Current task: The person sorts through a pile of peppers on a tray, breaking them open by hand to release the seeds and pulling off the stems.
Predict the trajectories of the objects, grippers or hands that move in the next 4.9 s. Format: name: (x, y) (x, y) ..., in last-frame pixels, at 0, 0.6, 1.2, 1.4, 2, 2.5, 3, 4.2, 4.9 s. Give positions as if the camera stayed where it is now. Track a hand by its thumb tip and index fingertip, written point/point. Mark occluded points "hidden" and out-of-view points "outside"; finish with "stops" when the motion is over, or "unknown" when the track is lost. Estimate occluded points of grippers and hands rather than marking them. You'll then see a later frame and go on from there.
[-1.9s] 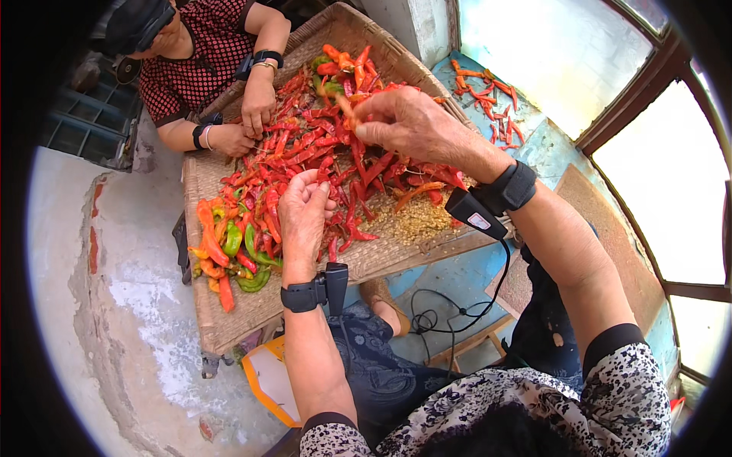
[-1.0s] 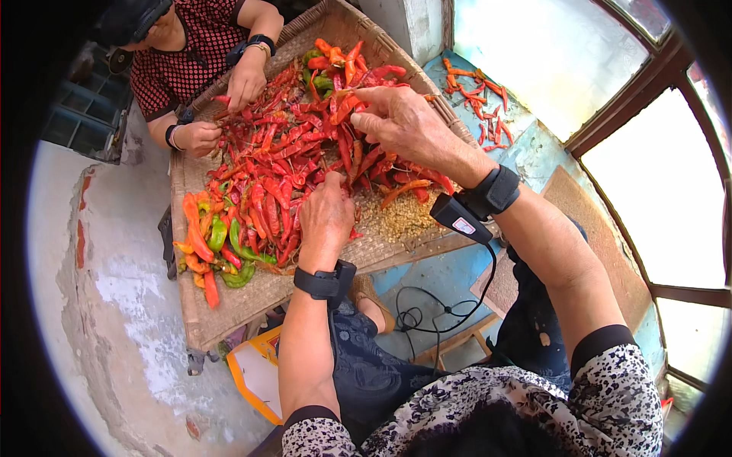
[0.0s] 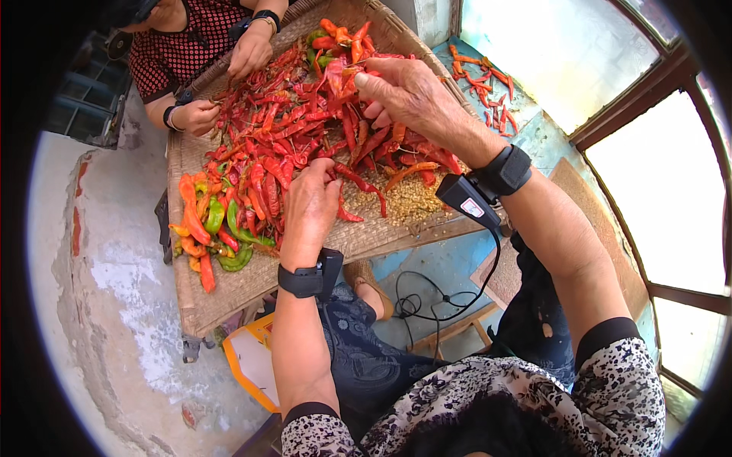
left hand: (330, 175)/(330, 157) (323, 185)/(318, 174) (335, 190)/(336, 177) (342, 176)/(339, 166) (310, 162)/(309, 148) (346, 192)/(338, 181) (350, 154)/(351, 152) (299, 151)/(299, 142) (327, 147)/(330, 149)
right hand: (356, 93)/(357, 98) (366, 178)/(372, 172) (353, 158)/(348, 145) (348, 178)/(347, 162) (346, 149)/(350, 137) (358, 91)/(364, 74) (351, 180)/(362, 174) (358, 148)/(355, 139) (360, 162)/(369, 161)

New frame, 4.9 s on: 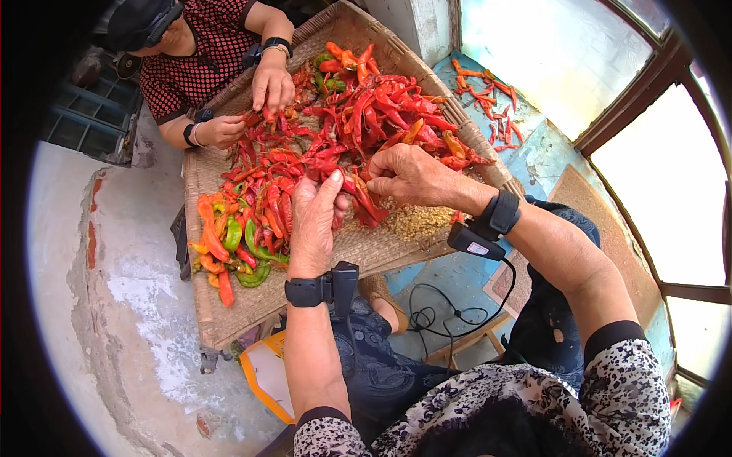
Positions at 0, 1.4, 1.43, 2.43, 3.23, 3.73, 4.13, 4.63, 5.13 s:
dark red pepper: hidden (346, 180) (347, 179) (355, 100) hidden hidden hidden hidden hidden
left hand: (338, 168)/(341, 170) (368, 183)/(362, 175) (369, 183)/(363, 175) (347, 197)/(348, 184) (351, 185)/(338, 174) (367, 189)/(357, 162) (366, 151)/(352, 139) (365, 147)/(355, 137) (345, 158)/(339, 141)
right hand: (370, 182)/(379, 180) (358, 186)/(363, 174) (358, 183)/(364, 174) (370, 98)/(377, 87) (372, 139)/(378, 139) (386, 172)/(372, 157) (387, 168)/(367, 147) (401, 154)/(394, 144) (384, 146)/(377, 134)

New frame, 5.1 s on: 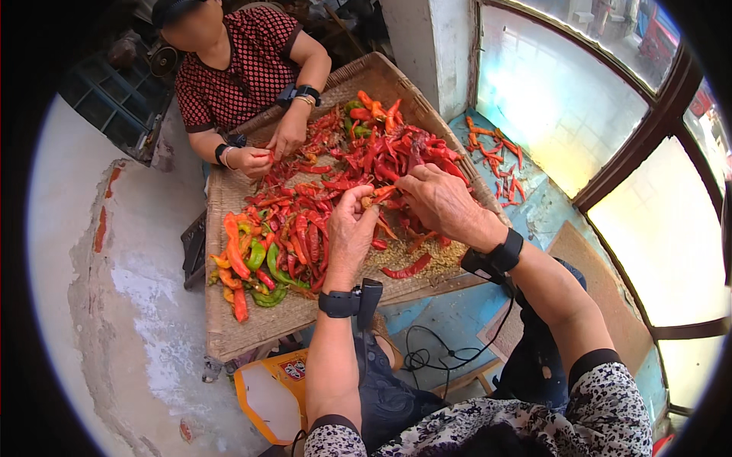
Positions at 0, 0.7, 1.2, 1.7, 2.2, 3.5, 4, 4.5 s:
long orange pepper: (381, 194) (404, 219) (411, 173) (433, 177) stops
yellow-orange pepper: (367, 202) (390, 221) (385, 227) (398, 211) (435, 160) (451, 169) stops
left hand: (376, 204)/(372, 189) (396, 228)/(393, 205) (391, 236)/(385, 208) (408, 230)/(388, 194) (406, 231)/(390, 207) (369, 199)/(345, 176) (394, 157)/(395, 142) (395, 222)/(412, 202)
right hand: (412, 199)/(408, 188) (406, 209)/(403, 200) (438, 191)/(433, 185) (400, 224)/(409, 219) (436, 165)/(437, 152) (433, 222)/(426, 211) (437, 221)/(435, 209) (440, 212)/(439, 196)

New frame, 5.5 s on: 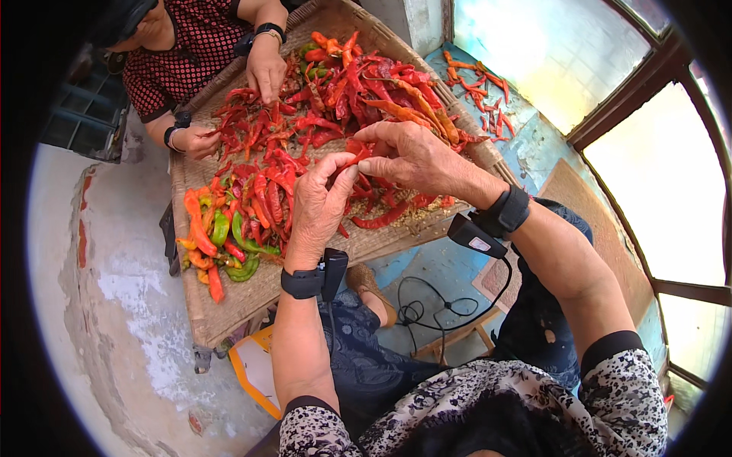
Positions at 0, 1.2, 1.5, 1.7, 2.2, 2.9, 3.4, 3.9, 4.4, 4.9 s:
red pepper with green stem: hidden hidden hidden hidden hidden (354, 144) (357, 73) hidden hidden hidden
glossy red pepper: hidden hidden hidden hidden hidden hidden hidden (344, 146) (345, 73) hidden
thin shriveled red pepper: hidden hidden hidden hidden hidden hidden hidden (331, 218) (316, 207) (336, 209)
left hand: (355, 164)/(356, 156) (319, 156)/(325, 147) (325, 150)/(330, 142) (341, 149)/(344, 136) (365, 182)/(358, 140) (347, 146)/(346, 127) (327, 144)/(326, 137) (344, 147)/(352, 140) (309, 150)/(320, 142) (314, 149)/(343, 148)
right hand: (361, 163)/(363, 138) (376, 143)/(379, 138) (369, 130)/(373, 109) (373, 173)/(378, 167) (366, 132)/(366, 115) (374, 149)/(376, 140) (377, 88)/(376, 64) (361, 159)/(353, 137) (370, 89)/(369, 70) (355, 134)/(359, 135)

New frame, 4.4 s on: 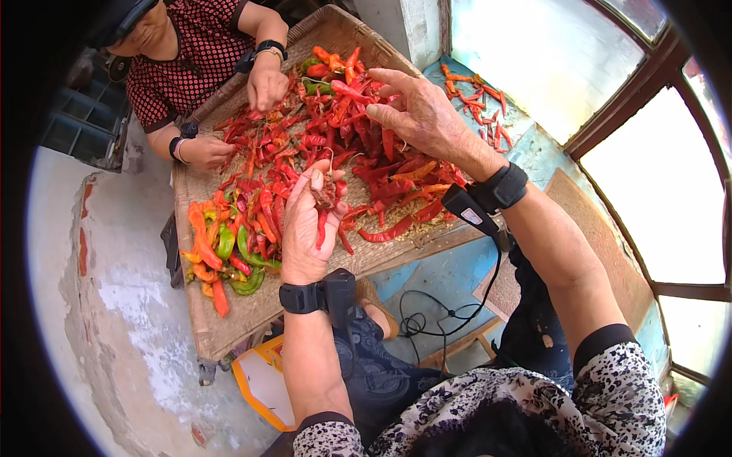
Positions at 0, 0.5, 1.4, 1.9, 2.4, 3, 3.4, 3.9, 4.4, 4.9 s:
thin shriveled red pepper: (321, 224) (341, 226) hidden hidden hidden hidden hidden hidden hidden hidden
wrinkled red pepper: hidden hidden hidden hidden (390, 216) (337, 102) hidden hidden hidden hidden
left hand: (314, 168)/(324, 159) (319, 167)/(347, 166) (347, 184)/(341, 171) (365, 192)/(356, 177) (386, 224)/(380, 204) (319, 99)/(311, 93) (339, 107)/(326, 102) (324, 213)/(330, 189) (354, 180)/(356, 187) (336, 179)/(332, 173)
right hand: (373, 108)/(371, 89) (359, 152)/(362, 153) (351, 194)/(348, 183) (372, 150)/(371, 145) (385, 156)/(383, 150) (409, 97)/(410, 100) (417, 90)/(414, 91) (406, 140)/(403, 139) (416, 138)/(414, 135) (411, 145)/(413, 144)

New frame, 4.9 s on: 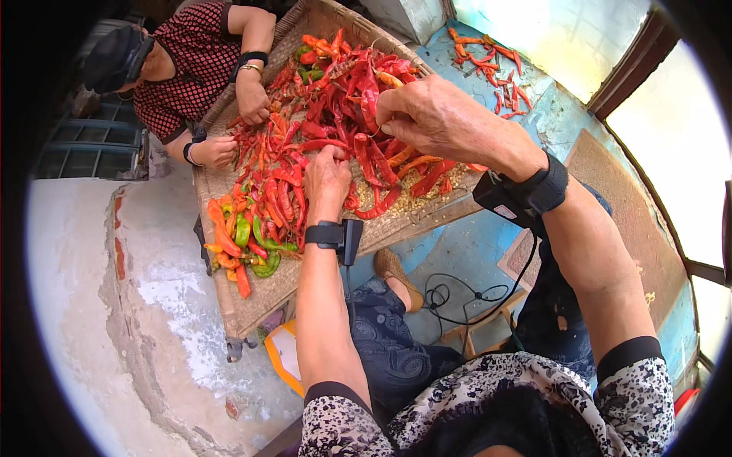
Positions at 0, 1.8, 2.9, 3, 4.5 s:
long bright red pepper: (324, 145) (345, 134) (318, 145) (317, 144) (379, 87)
left hand: (342, 159)/(337, 153) (337, 143)/(335, 136) (344, 168)/(347, 171) (346, 165)/(351, 168) (327, 189)/(321, 182)
right hand: (389, 121)/(393, 119) (407, 175)/(398, 162) (360, 182)/(353, 160) (359, 188)/(351, 164) (372, 178)/(367, 168)

